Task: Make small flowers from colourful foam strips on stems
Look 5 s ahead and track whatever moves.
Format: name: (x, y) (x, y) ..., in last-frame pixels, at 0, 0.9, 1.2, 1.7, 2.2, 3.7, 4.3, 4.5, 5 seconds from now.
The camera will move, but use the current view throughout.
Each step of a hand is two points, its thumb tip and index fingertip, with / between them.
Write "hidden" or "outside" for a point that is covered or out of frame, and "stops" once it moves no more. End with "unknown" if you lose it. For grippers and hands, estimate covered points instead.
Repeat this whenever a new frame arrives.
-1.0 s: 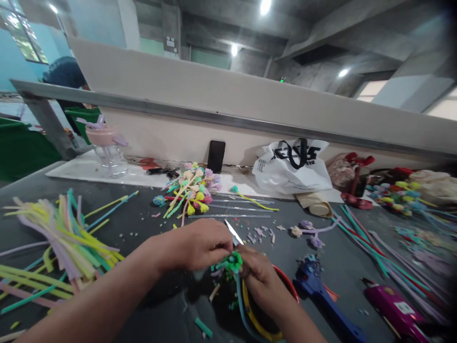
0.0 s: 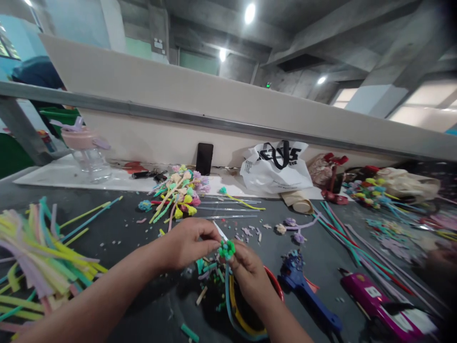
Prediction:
green flower on a blue stem: (227, 252) (225, 241) (222, 244) (226, 246) (221, 266) (245, 227) (238, 232) (240, 230) (221, 193)
left hand: (219, 243)/(220, 249) (227, 250)/(228, 256) (229, 254)/(225, 258) (226, 258)/(233, 249) (217, 255)/(224, 254) (220, 241)/(224, 239) (171, 230)/(176, 228) (162, 249)/(167, 247) (152, 288)/(177, 279)
right hand: (225, 254)/(221, 266) (225, 247)/(215, 253) (221, 250)/(218, 261) (226, 251)/(221, 261) (220, 268)/(217, 285) (243, 232)/(240, 237) (238, 237)/(232, 239) (237, 238)/(233, 241) (220, 191)/(221, 191)

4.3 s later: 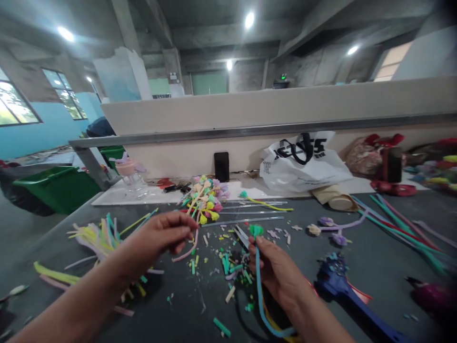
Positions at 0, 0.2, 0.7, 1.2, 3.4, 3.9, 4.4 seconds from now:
green flower on a blue stem: (256, 232) (259, 231) (243, 197) stops
left hand: (193, 229)/(197, 229) (189, 248)/(194, 247) (185, 281)/(204, 275) (186, 276)/(203, 267) (117, 267)/(135, 258) (92, 275)/(101, 276) (108, 267)/(121, 258)
right hand: (256, 237)/(252, 240) (256, 238)/(254, 242) (239, 195)/(240, 195) (225, 191)/(227, 190) (203, 301)/(193, 300) unknown

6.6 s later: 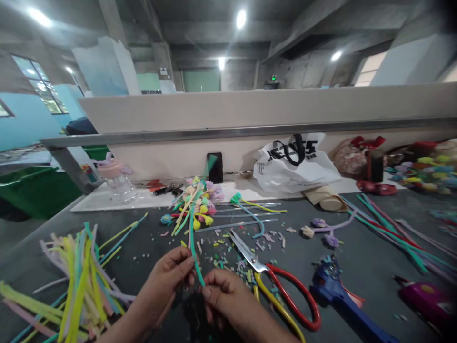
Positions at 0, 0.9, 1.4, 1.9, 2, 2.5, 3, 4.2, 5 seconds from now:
long green foam strip: (192, 233) (163, 244) (167, 246) (175, 252) (175, 252) (151, 325) (171, 327) (154, 246) (168, 234)
left hand: (199, 261)/(197, 267) (196, 274)/(196, 277) (198, 278)/(200, 283) (192, 267)/(193, 271) (193, 268)/(192, 271) (211, 292)/(218, 296) (214, 299)/(224, 303) (207, 280)/(203, 287) (209, 281)/(208, 292)
right hand: (199, 288)/(201, 295) (212, 272)/(211, 288) (202, 299)/(205, 301) (206, 291)/(211, 302) (212, 285)/(215, 296) (223, 270)/(221, 266) (217, 270)/(215, 277) (205, 290)/(211, 295) (213, 293)/(215, 301)

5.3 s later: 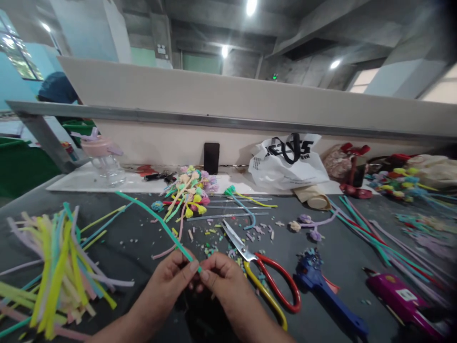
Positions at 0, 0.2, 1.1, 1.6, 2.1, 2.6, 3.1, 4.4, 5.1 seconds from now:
long green foam strip: (161, 222) (163, 231) (156, 208) (196, 275) (206, 264) (218, 302) (213, 312) (219, 317) (220, 331)
left hand: (202, 263)/(199, 271) (201, 262)/(198, 271) (182, 264)/(195, 257) (192, 272)/(201, 274) (195, 278)/(206, 275) (207, 283)/(217, 275) (207, 263)/(206, 276) (208, 273)/(204, 280) (201, 283)/(201, 297)
right hand: (199, 274)/(203, 279) (198, 272)/(205, 273) (202, 271)/(204, 283) (210, 260)/(211, 273) (210, 260)/(210, 266) (215, 265)/(216, 274) (214, 270)/(207, 275) (205, 275)/(213, 264) (204, 290)/(212, 270)

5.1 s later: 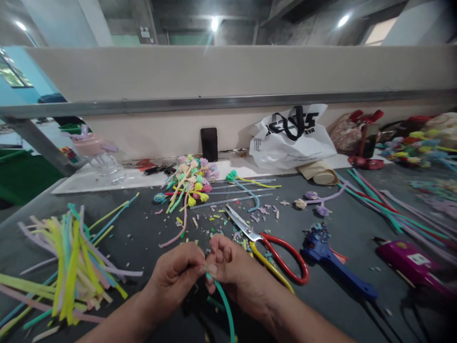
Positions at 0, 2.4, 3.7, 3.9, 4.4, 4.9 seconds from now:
long green foam strip: (226, 307) (229, 304) (222, 304) (222, 286) (221, 285) (206, 293)
left hand: (205, 265)/(206, 278) (204, 257)/(201, 266) unknown
right hand: (207, 272)/(216, 252) (209, 259)/(206, 276) (204, 260)/(206, 265) (213, 245)/(214, 249) (220, 234)/(220, 235) (223, 230)/(225, 237)

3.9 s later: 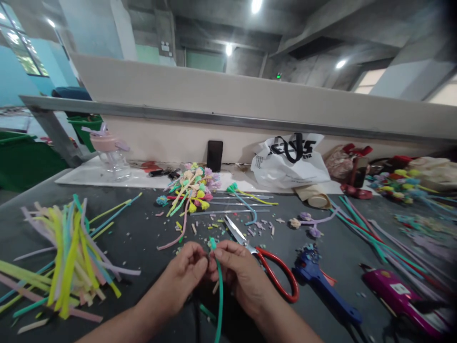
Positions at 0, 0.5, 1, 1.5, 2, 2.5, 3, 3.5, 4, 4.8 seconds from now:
long green foam strip: (221, 291) (219, 290) (204, 296) (158, 267) (180, 229) (208, 251) (212, 257) (176, 306) outside (200, 258)
left hand: (212, 258)/(208, 263) (228, 298)/(226, 300) (220, 281)/(221, 291) (189, 243)/(194, 241) (192, 242)/(197, 241) (198, 254)/(193, 216) (199, 268)/(207, 277) (205, 256)/(209, 254) (204, 263)/(204, 265) (200, 256)/(200, 264)
right hand: (215, 250)/(215, 255) (223, 241)/(222, 243) (225, 238)/(225, 245) (219, 243)/(222, 254) (193, 294)/(196, 309) (213, 261)/(214, 268) (228, 246)/(228, 254) (218, 259)/(217, 269) (212, 262)/(212, 274) (205, 259)/(206, 271)

